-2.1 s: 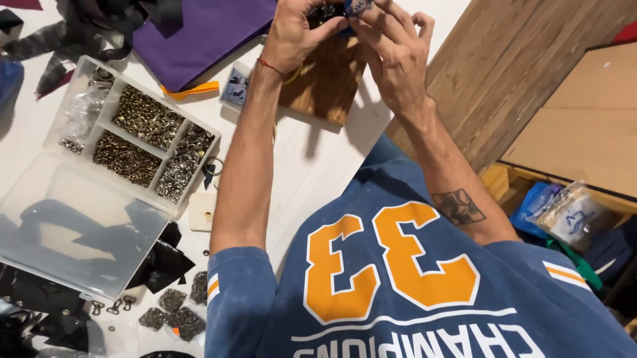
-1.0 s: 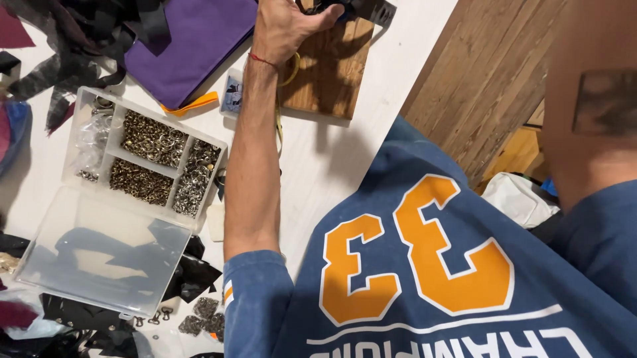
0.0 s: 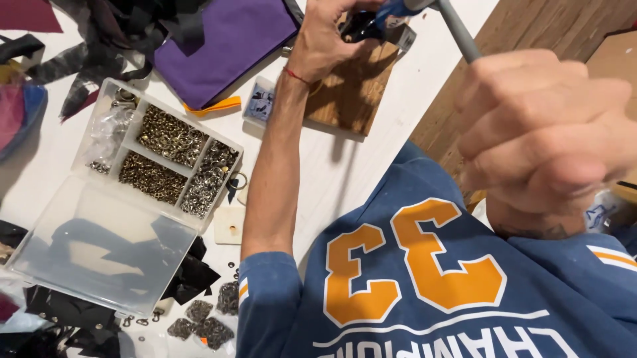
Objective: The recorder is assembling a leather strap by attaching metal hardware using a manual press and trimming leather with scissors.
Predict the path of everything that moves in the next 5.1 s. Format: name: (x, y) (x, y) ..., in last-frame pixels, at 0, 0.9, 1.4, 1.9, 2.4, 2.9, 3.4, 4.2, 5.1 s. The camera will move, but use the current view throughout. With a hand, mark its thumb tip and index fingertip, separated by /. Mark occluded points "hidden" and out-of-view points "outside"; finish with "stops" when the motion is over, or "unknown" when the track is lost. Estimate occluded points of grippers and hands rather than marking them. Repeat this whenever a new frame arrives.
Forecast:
black leather strap: (373, 29) (346, 21) (355, 22) (368, 31) (365, 28) (361, 37) (357, 34) (363, 36) (375, 64)
blue hand press with lever: (393, 12) outside outside outside stops
left hand: (380, 42)/outside (366, 33)/outside (370, 34)/(369, 13) (377, 42)/(378, 20) (369, 41)/(376, 13) (373, 37)/(369, 33) (369, 39)/(364, 34) (375, 45)/(362, 17) (367, 76)/(361, 42)
right hand: (581, 188)/(472, 174) (543, 113)/(533, 126) unknown

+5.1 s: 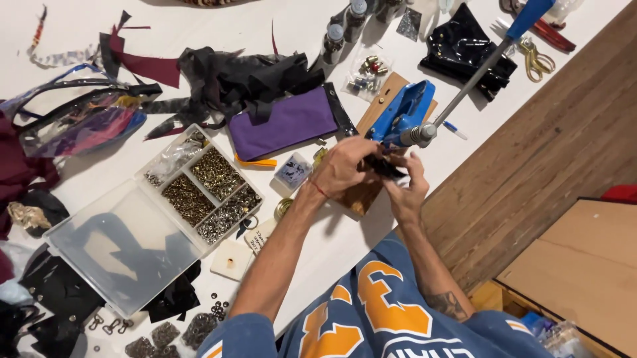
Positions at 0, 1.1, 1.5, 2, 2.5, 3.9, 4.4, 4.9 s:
black leather strap: (383, 167) (409, 237) (317, 301) outside outside outside outside outside
left hand: (376, 173)/(378, 151) (398, 244)/(395, 239) (321, 313)/(326, 306) outside outside outside outside outside
right hand: (382, 171)/(396, 158) (413, 246)/(401, 216) (385, 278)/(381, 272) (348, 356)/outside outside (324, 234)/(315, 233) (299, 304)/(290, 300) (319, 259)/(310, 250)

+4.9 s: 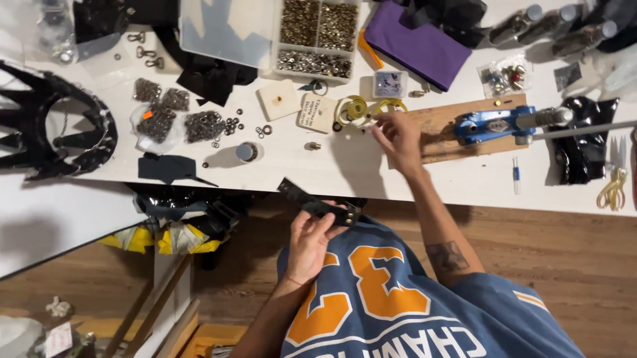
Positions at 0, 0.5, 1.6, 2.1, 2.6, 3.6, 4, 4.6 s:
black leather strap: (318, 206) (313, 189) (307, 178) (327, 180) (335, 182) (337, 179) (338, 185) (313, 176)
left hand: (327, 216)/(330, 203) (302, 194)/(301, 193) (287, 189)/(280, 178) (301, 187)/(297, 176) (303, 188)/(300, 177) (305, 185)/(302, 179) (306, 186)/(302, 179) (307, 193)/(301, 196)
right hand: (370, 133)/(371, 121) (356, 194)/(354, 179) (273, 122)/(274, 120) (314, 182)/(312, 176) (310, 186)/(318, 172) (311, 183)/(313, 174) stops

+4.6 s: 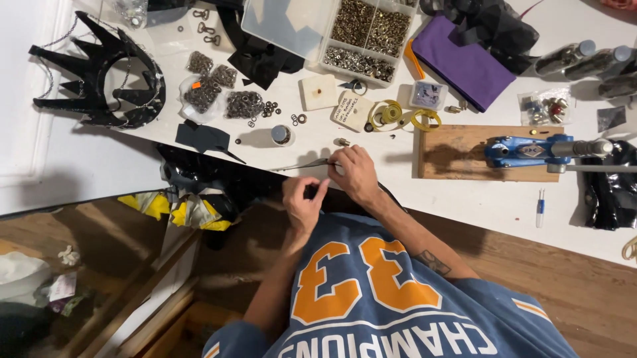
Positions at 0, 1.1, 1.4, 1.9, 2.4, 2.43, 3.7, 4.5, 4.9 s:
black leather strap: (333, 164) (310, 183) (308, 181) (311, 177) (314, 170) (314, 169) (378, 164) (546, 203) (569, 225)
small metal washer ring: (302, 118) (302, 118) (302, 118) (312, 134) (324, 152) (325, 152) hidden hidden hidden
left hand: (325, 179)/(319, 181) (291, 180)/(296, 177) (290, 179)/(293, 177) (299, 176)/(301, 174) (306, 173)/(307, 172) (307, 173)/(309, 172) (377, 177)/(378, 172) (401, 199)/(415, 184) (386, 174)/(398, 162)
right hand: (329, 170)/(332, 163) (299, 136)/(289, 127) (302, 145)/(291, 128) (322, 163)/(323, 155) (326, 160)/(326, 153) (328, 162)/(327, 155) (385, 178)/(386, 172) (553, 225)/(541, 211) (577, 242)/(561, 232)

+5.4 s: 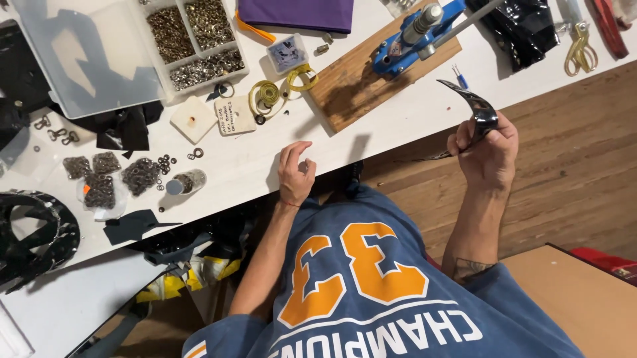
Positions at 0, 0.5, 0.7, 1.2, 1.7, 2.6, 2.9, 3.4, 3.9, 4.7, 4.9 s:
black leather strap: (483, 114) (525, 136) (533, 142) (374, 130) (338, 133) (330, 139) (340, 136) (350, 138) (347, 135) (399, 67) (407, 57)
small metal press die: hidden hidden hidden hidden hidden hidden (474, 59) (417, 73) hidden hidden hidden
left hand: (306, 158)/(308, 143) (306, 160)/(309, 145) (305, 160)/(308, 145) (339, 158)/(338, 147) (338, 135)/(344, 134) (315, 139)/(317, 139) (327, 136)/(329, 140) (333, 138)/(335, 140) (334, 137)/(338, 137) (383, 65)/(377, 70) (390, 56)/(382, 59)
right hand: (495, 131)/(481, 124) (532, 158)/(518, 146) (535, 163)/(524, 152) (389, 136)/(390, 125) (355, 131)/(353, 120) (475, 52)/(484, 53) (474, 61)/(485, 56) (407, 75)/(414, 64) (391, 69)/(402, 51) (397, 75)/(403, 68) (403, 66)/(410, 59)

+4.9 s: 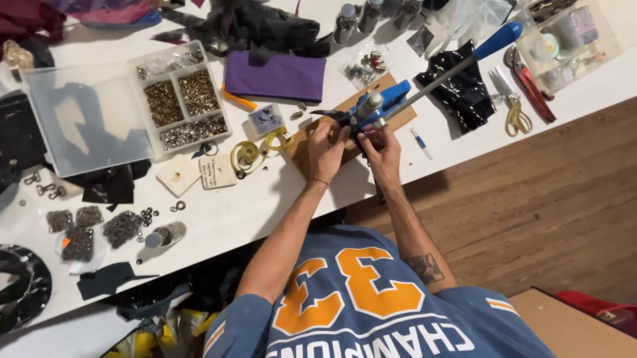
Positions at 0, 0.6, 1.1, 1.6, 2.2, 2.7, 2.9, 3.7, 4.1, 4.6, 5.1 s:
black leather strap: (355, 133) (361, 133) (364, 140) (363, 146) (361, 150) (355, 152) (355, 151) (336, 115) stops
blue hand press with lever: (378, 107) (378, 107) (378, 107) (378, 107) (371, 103) (335, 127) (331, 128) (343, 116) (352, 122) (392, 120) (374, 122)
left hand: (349, 128)/(343, 130) (350, 119)/(346, 122) (347, 117)/(340, 109) (349, 122)/(346, 113) (353, 126)/(346, 118) (350, 131)/(343, 122) (349, 131)/(342, 121) (319, 103)/(312, 79) (408, 96)/(417, 116) (366, 215)/(346, 210) (349, 199)/(336, 201)
right hand: (361, 135)/(366, 129) (362, 125)/(362, 125) (357, 117)/(358, 110) (359, 120)/(362, 112) (533, 33)/(502, 22) (468, 47)/(430, 81) (436, 67)/(404, 93) (336, 141)/(335, 155) (327, 162)/(327, 169) (337, 159)/(335, 164) (340, 156)/(336, 162)

